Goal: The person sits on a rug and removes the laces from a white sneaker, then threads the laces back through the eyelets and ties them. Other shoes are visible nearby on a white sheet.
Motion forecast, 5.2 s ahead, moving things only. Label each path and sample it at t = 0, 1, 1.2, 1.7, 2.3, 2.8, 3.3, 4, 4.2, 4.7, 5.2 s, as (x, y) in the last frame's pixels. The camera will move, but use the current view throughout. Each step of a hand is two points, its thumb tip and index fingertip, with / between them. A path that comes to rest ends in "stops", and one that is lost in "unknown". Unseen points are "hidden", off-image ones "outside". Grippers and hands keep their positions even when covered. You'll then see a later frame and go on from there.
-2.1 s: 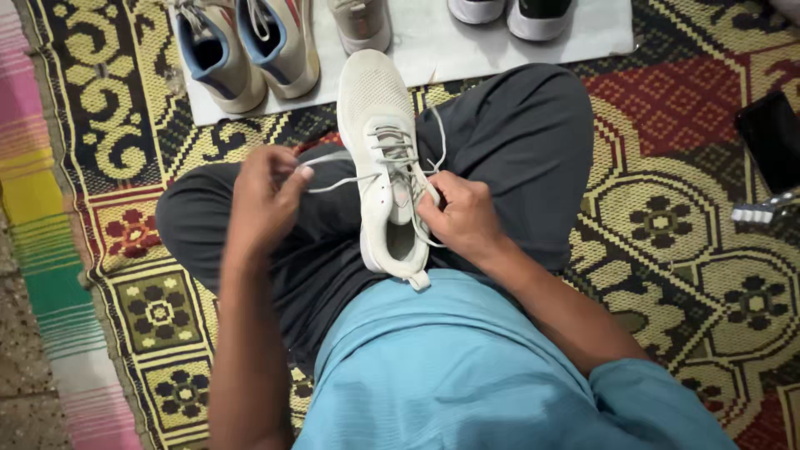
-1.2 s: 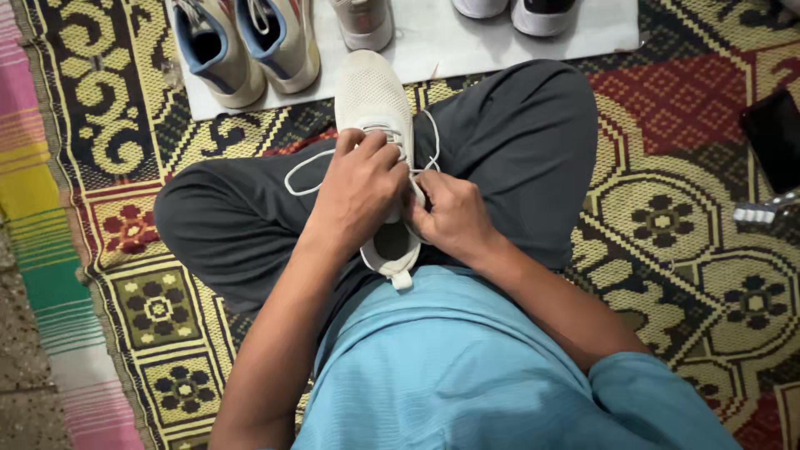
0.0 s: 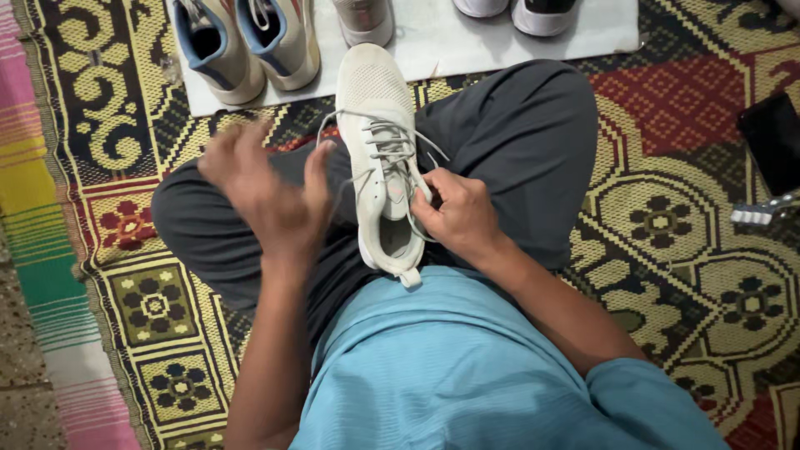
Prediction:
left hand: (331, 159)/(286, 145) (372, 207)/(361, 182) (372, 203)/(362, 180) (371, 202)/(364, 181) (373, 201)/(366, 181) (372, 198)/(365, 183) (372, 195)/(364, 184) (377, 200)/(370, 187) stops
right hand: (415, 190)/(423, 183) (428, 164)/(421, 158) (420, 168)/(417, 156) (418, 155)/(422, 157) (413, 168)/(416, 158) (421, 142)/(425, 141) (431, 119)/(426, 111) (417, 158)/(425, 156) (419, 154)/(429, 156) (584, 20)/(587, 18) (425, 163)/(425, 144)

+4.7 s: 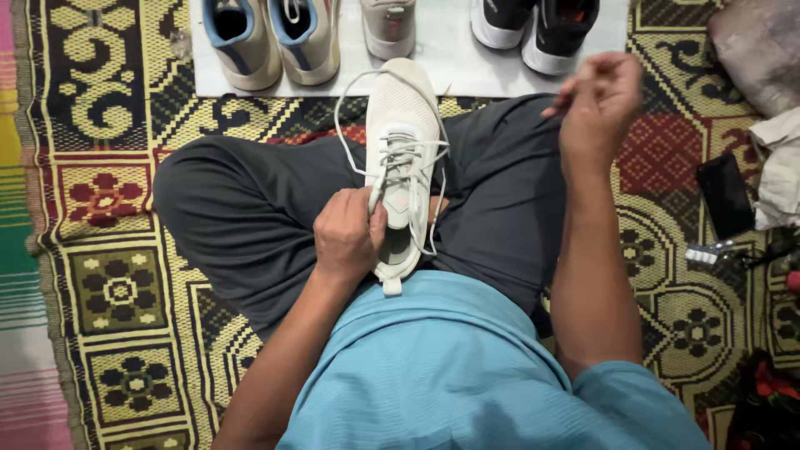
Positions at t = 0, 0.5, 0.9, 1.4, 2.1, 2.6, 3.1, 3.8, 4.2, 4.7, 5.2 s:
white shoelace: (404, 155) (404, 151) (417, 152) (416, 152) (417, 152) (465, 144) (426, 153) (431, 152) (440, 140) (427, 152) (376, 170)
left hand: (380, 204)/(375, 190) (382, 203)/(376, 189) (384, 203)/(376, 191) (385, 204)/(377, 194) (388, 203)/(379, 191) (392, 208)/(380, 194) (390, 205)/(379, 194) (391, 209)/(381, 193) (389, 207)/(379, 194) (392, 209)/(381, 192) (395, 210)/(384, 194)
right hand: (574, 69)/(577, 68) (423, 173)/(425, 156) (486, 124)/(482, 129) (458, 155)/(459, 134) (430, 169)/(432, 166) (610, 68)/(604, 74) (446, 189)/(452, 201) (482, 135)/(480, 146) (608, 69)/(607, 85) (503, 75)/(504, 85) unknown

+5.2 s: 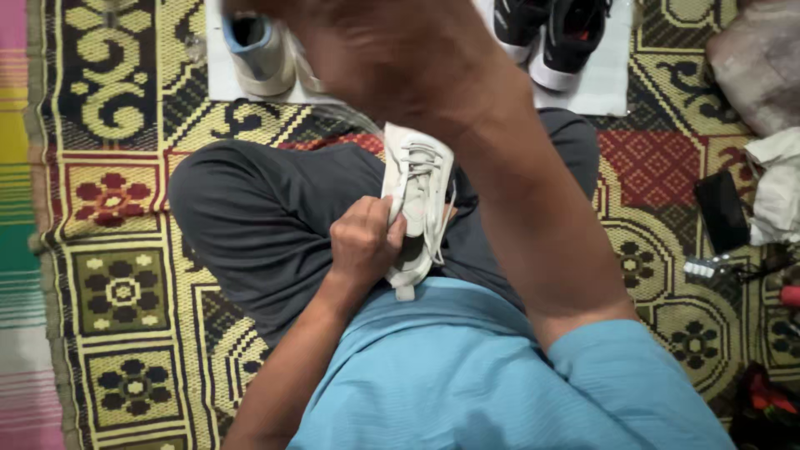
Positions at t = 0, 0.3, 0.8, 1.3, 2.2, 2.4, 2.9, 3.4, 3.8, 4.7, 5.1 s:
white shoelace: (385, 175) (354, 183) (356, 181) (363, 177) (361, 178) (361, 177) stops

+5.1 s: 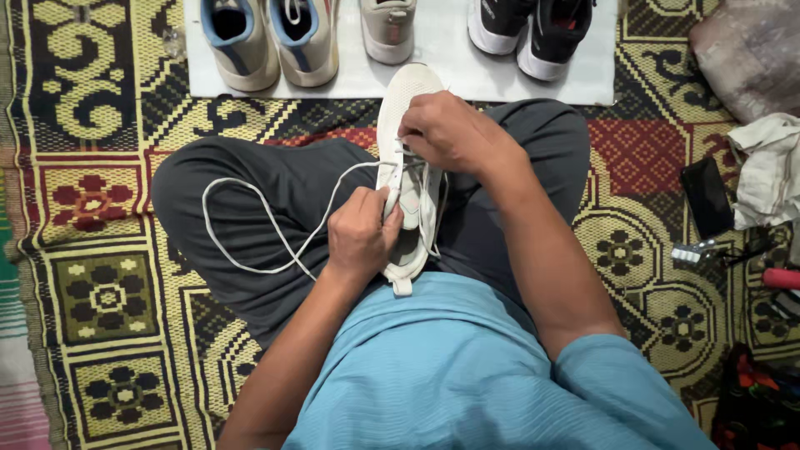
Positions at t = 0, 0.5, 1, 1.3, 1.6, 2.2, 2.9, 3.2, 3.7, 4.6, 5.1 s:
white shoelace: (352, 167) (354, 168) (357, 160) (353, 169) (352, 170) (367, 167) (359, 168) (369, 168) (408, 173) (390, 169) (396, 174)
left hand: (397, 207)/(388, 191) (395, 207)/(389, 181) (393, 204)/(390, 180) (396, 209)/(391, 182) (395, 211)/(391, 183) (397, 211)/(391, 184) (394, 212)/(391, 186) (397, 213)/(394, 187) (395, 221)/(393, 197) (375, 212)/(373, 190) (379, 217)/(377, 195)
right hand: (408, 142)/(407, 136) (402, 133)/(406, 123) (439, 97)/(433, 98) (441, 118)/(415, 85) (405, 147)/(391, 141) (478, 71)/(478, 63) (411, 137)/(396, 134) (459, 86)/(446, 82) (521, 20)/(523, 18) (449, 144)/(466, 145) (420, 208)/(424, 175)

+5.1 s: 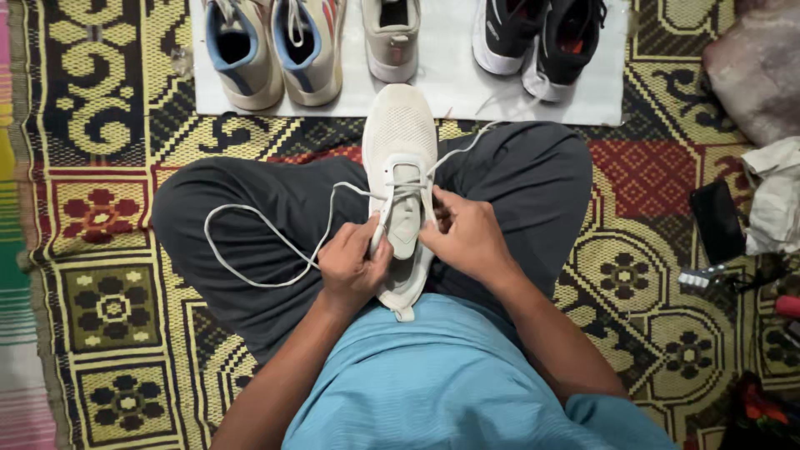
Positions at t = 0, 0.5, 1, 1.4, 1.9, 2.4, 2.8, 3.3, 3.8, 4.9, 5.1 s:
white shoelace: (400, 190) (405, 187) (395, 174) (387, 179) (384, 178) (400, 177) (403, 176) (381, 183) (406, 177) (387, 185) (390, 187)
left hand: (382, 233)/(379, 213) (396, 251)/(369, 231) (399, 219)/(373, 188) (402, 224)/(385, 197) (404, 229)/(396, 191) (406, 236)/(405, 194) (405, 235)/(402, 192) (407, 238)/(401, 193) (407, 237)/(406, 197) (397, 237)/(396, 196) (398, 236)/(398, 195)
right hand: (423, 224)/(430, 190) (421, 217)/(425, 198) (423, 192)/(431, 187) (403, 165)/(410, 155) (396, 173)/(408, 174) (429, 154)/(434, 159) (454, 116)/(451, 117) (388, 177)/(401, 163) (442, 135)/(445, 143) (408, 172)/(404, 163) (416, 170)/(412, 166)

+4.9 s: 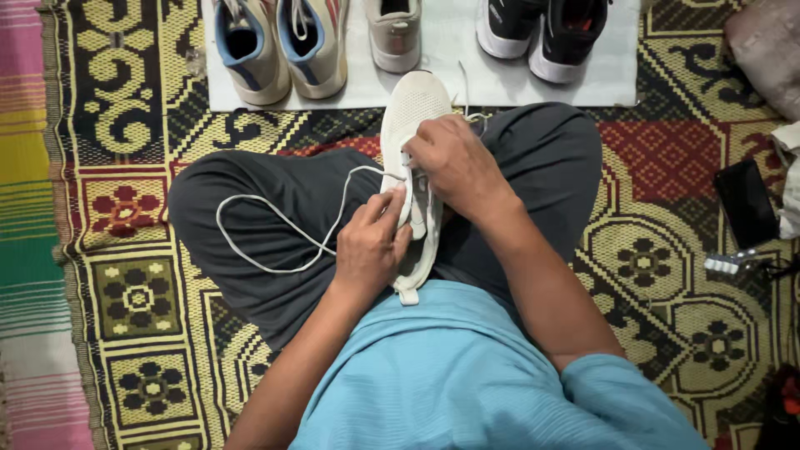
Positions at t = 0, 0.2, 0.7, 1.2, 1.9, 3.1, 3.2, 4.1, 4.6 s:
white mesh sneaker: (414, 181) (414, 179) (429, 177) (420, 179) (423, 185) (419, 181) (408, 176) (404, 181) (394, 173)
white shoelace: (394, 176) (396, 178) (438, 168) (406, 178) (405, 182) (419, 179) (410, 172) (405, 176) (425, 167)
left hand: (407, 228)/(403, 186) (407, 226)/(405, 185) (412, 228)/(409, 189) (410, 227)/(406, 191) (410, 228)/(407, 191) (395, 221)/(391, 190) (386, 220)/(380, 191) (390, 211)/(384, 174) (411, 181)/(409, 176)
right hand: (415, 162)/(409, 153) (422, 159)/(417, 156) (596, 71)/(601, 78) (435, 149)/(415, 138) (423, 161)/(414, 160) (544, 31)/(554, 34) (539, 33)/(547, 34) (424, 203)/(429, 189) (429, 208)/(426, 185)

